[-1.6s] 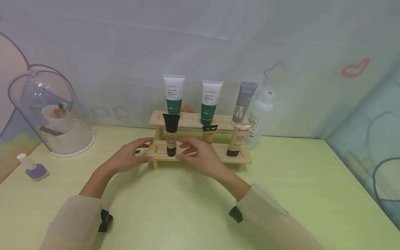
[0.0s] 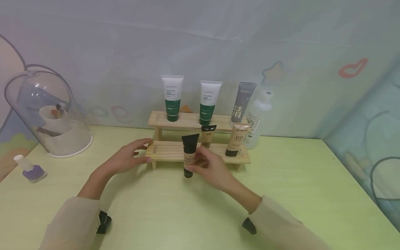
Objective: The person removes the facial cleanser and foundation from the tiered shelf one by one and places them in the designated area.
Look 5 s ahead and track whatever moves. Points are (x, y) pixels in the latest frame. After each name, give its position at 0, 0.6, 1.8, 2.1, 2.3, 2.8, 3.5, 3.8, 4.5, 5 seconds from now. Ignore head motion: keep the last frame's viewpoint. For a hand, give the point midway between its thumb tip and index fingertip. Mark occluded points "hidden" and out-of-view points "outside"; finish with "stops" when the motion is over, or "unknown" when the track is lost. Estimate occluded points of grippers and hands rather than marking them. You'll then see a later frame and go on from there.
beige foundation tube with wide black top: (189, 155) (251, 159) (271, 154) (271, 154) (270, 154) (271, 155) (275, 156) stops
right hand: (188, 159) (245, 162) (267, 152) (266, 153) (266, 153) (266, 153) (272, 155) (276, 156) (258, 152) (233, 157)

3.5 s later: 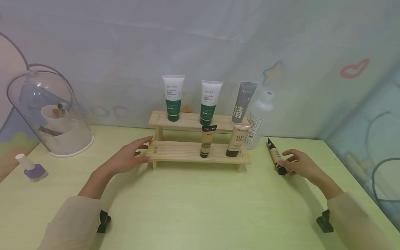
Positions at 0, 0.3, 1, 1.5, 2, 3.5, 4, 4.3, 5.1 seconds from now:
small beige foundation tube with black trim: (206, 142) (206, 142) (206, 142) (206, 142) (206, 142) (210, 146) (220, 156) (234, 162) (283, 156)
right hand: (273, 156) (277, 156) (259, 153) (234, 157) (211, 150) (206, 147) (217, 157) (229, 162) (275, 157)

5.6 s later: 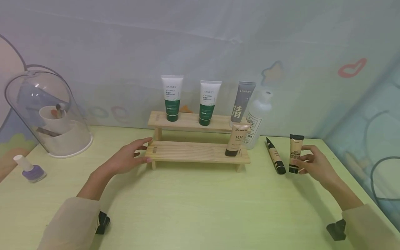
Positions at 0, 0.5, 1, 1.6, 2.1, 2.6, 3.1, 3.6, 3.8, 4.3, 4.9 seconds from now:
small beige foundation tube with black trim: (295, 153) (292, 156) (287, 159) stops
right hand: (288, 151) (286, 153) (281, 155) (279, 155) (283, 155) (283, 151) (263, 150) (244, 148) (239, 147) (233, 144) (233, 144)

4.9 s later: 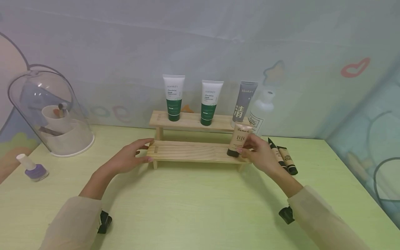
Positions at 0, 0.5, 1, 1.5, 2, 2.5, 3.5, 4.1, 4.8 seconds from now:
beige BB cream tube: (238, 140) (243, 141) (259, 143) (281, 144) (303, 148) (309, 156) (300, 162) (299, 162) (297, 160)
right hand: (234, 144) (240, 144) (255, 146) (275, 145) (296, 150) (304, 157) (296, 161) stops

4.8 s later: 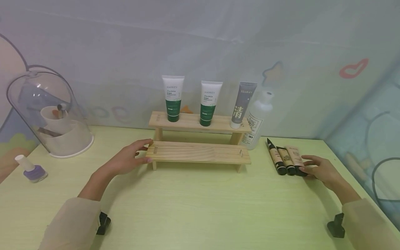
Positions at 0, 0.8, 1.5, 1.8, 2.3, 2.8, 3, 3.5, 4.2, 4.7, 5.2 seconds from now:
right hand: (293, 160) (285, 151) (249, 144) (235, 144) (210, 136) (189, 125) (184, 121) (179, 113) (178, 111) (177, 106) (176, 106)

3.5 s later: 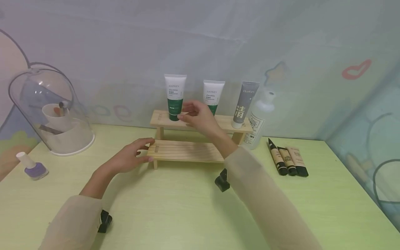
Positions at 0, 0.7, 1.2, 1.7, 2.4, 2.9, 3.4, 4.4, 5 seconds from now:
white and green facial cleanser tube: (176, 97) (176, 97) (175, 98) (175, 98) (177, 102) (183, 106) (192, 125) (257, 157) (280, 186)
right hand: (180, 112) (179, 110) (178, 105) (178, 105) (179, 109) (184, 113) (194, 129) (255, 158) (277, 182)

